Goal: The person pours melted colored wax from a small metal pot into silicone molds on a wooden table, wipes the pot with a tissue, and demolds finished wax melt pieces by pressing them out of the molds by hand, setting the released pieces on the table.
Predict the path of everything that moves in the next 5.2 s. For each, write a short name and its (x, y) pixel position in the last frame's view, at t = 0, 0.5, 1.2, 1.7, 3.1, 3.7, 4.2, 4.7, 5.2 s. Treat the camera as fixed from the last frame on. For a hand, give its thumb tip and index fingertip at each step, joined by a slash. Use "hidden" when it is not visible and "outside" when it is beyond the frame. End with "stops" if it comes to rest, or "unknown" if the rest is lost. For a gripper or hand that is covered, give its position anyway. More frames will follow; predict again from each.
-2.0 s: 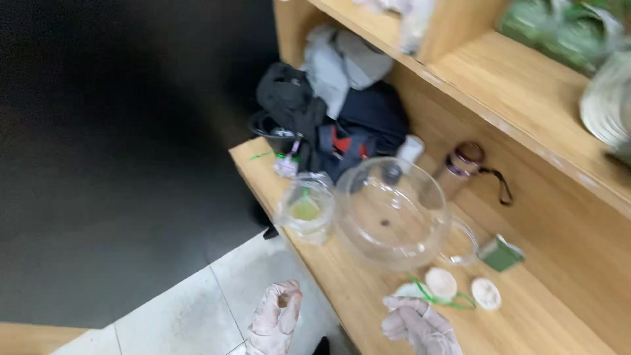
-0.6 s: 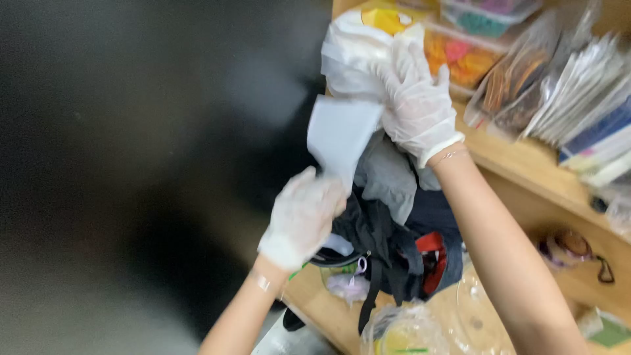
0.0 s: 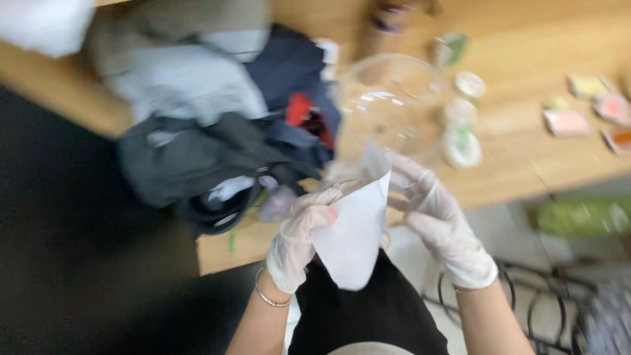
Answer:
white paper tissue: (355, 227) (550, 242) outside outside outside outside outside outside outside
left hand: (326, 210)/(346, 190) (522, 203)/(512, 191) outside outside outside outside outside outside outside
right hand: (397, 215)/(389, 160) (553, 237)/(540, 224) outside outside outside outside outside outside outside

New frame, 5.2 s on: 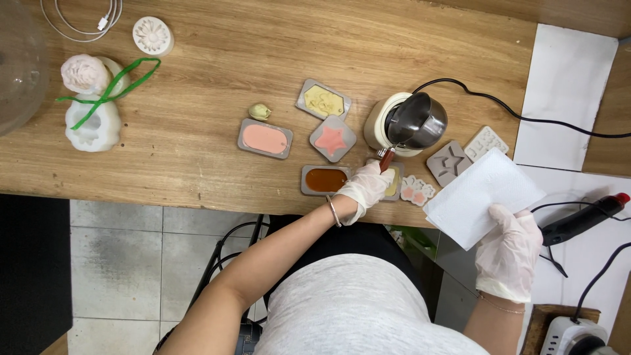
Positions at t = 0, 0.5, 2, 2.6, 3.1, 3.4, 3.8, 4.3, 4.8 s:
white paper tissue: (482, 197) (479, 195) (469, 190) (472, 202) (461, 199) (453, 191) (453, 194) (457, 195) (434, 177)
small metal pot with wooden handle: (417, 121) (416, 121) (416, 116) (403, 126) (383, 117) (380, 126) (383, 131) (420, 136) (401, 131)
left hand: (385, 182)/(381, 181) (394, 171)/(384, 172) (375, 166)/(371, 169) (379, 96)/(342, 80) (392, 41)/(374, 19) (399, 33)/(391, 30) (423, 45)/(420, 37) (462, 87)/(472, 68) (447, 71)/(457, 59)
right hand: (496, 209)/(502, 188) (492, 205)/(498, 184) (483, 202)/(491, 181) (486, 212)/(493, 193) (475, 209)/(478, 192) (467, 200)/(469, 184) (466, 202)/(468, 185) (470, 204)/(471, 189) (462, 190)/(467, 175)

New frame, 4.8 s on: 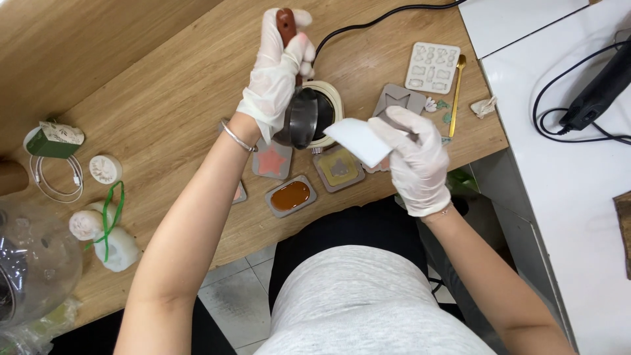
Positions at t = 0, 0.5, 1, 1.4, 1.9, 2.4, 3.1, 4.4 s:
white paper tissue: (359, 140) (326, 115) (302, 137) (304, 169) (398, 117) (416, 126) (404, 127) (355, 116)
small metal pot with wooden handle: (298, 120) (290, 152) (294, 140) (308, 152) (306, 99) (316, 102) (299, 93) (315, 101)
left hand: (303, 40)/(305, 23) (300, 38)/(298, 41) (289, 18)/(282, 8) (310, 23)/(302, 11) (239, 12)/(246, 22) (318, 27)/(319, 40) (330, 99)/(315, 105) (329, 91)/(315, 99)
right hand: (401, 134)/(385, 121) (330, 150)/(297, 145) (320, 162)/(286, 147) (320, 173)/(294, 152) (419, 121)/(407, 105) (439, 132)/(429, 116) (428, 127)/(421, 112) (359, 131)/(356, 115)

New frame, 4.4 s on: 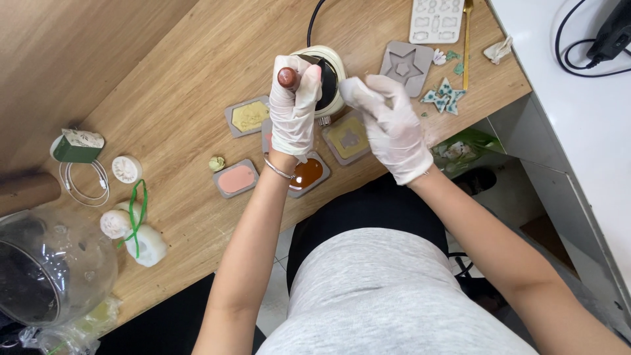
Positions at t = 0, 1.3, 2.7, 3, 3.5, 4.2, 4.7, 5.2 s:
white paper tissue: (352, 93) hidden (396, 79) (328, 91) (321, 94) (311, 99) (428, 56) (405, 75)
small metal pot with wooden handle: (304, 84) (303, 79) (312, 88) (308, 96) (313, 83) (315, 72) (321, 63) (319, 70)
left hand: (316, 70)/(303, 81) (326, 54)/(315, 64) (215, 78)/(252, 110) (231, 88)/(257, 120) (247, 100)/(266, 124) (257, 116)/(277, 117) (264, 110)/(281, 105) (285, 125)/(299, 126)
right hand: (358, 108)/(352, 91) (304, 95)/(304, 77) (411, 92)/(412, 78) (326, 95)/(324, 88) (324, 118)/(322, 113) (307, 106)/(303, 100) (437, 75)/(429, 53) (417, 90)/(407, 74)

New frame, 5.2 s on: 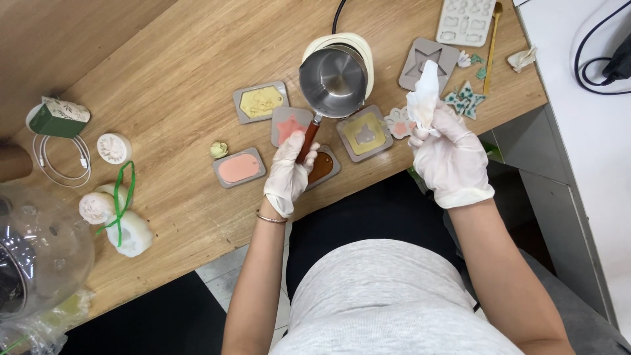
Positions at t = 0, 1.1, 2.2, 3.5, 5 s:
white paper tissue: (425, 97) hidden (329, 78) (391, 91) hidden
left hand: (294, 133)/(306, 134) (331, 133)/(333, 144) (338, 130)/(335, 138) (340, 138)/(328, 143) (342, 128)/(345, 135)
right hand: (437, 113)/(427, 96) (335, 77)/(336, 72) (349, 91)/(347, 98) (400, 107)/(390, 77) (363, 78)/(361, 74)

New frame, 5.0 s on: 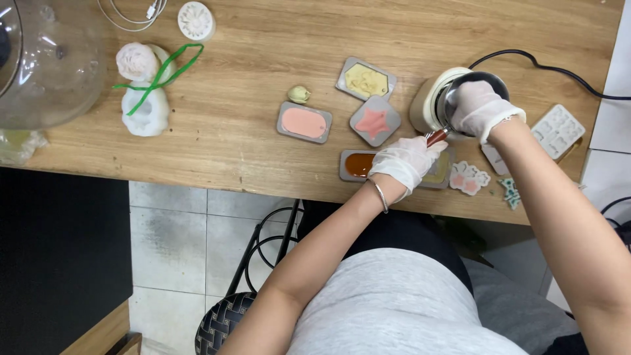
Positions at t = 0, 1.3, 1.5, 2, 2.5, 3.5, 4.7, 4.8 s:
white paper tissue: hidden hidden hidden (571, 135) (511, 113) stops
small metal pot with wooden handle: (473, 104) (461, 95) (462, 95) (466, 104) (437, 78) (475, 86) (478, 92) (478, 92)
left hand: (444, 143)/(430, 149) (436, 137)/(416, 145) (436, 136)/(412, 144) (430, 151)/(410, 159) (409, 143)/(394, 159) (441, 135)/(426, 143) (328, 115)/(295, 96) (329, 115)/(296, 96)
right hand: (461, 112)/(460, 107) (455, 96)/(457, 92) (458, 111)/(455, 109) (558, 135)/(555, 133) (501, 135)/(512, 122) (394, 181)/(407, 152) (472, 177)/(481, 160) (473, 177)/(482, 161)

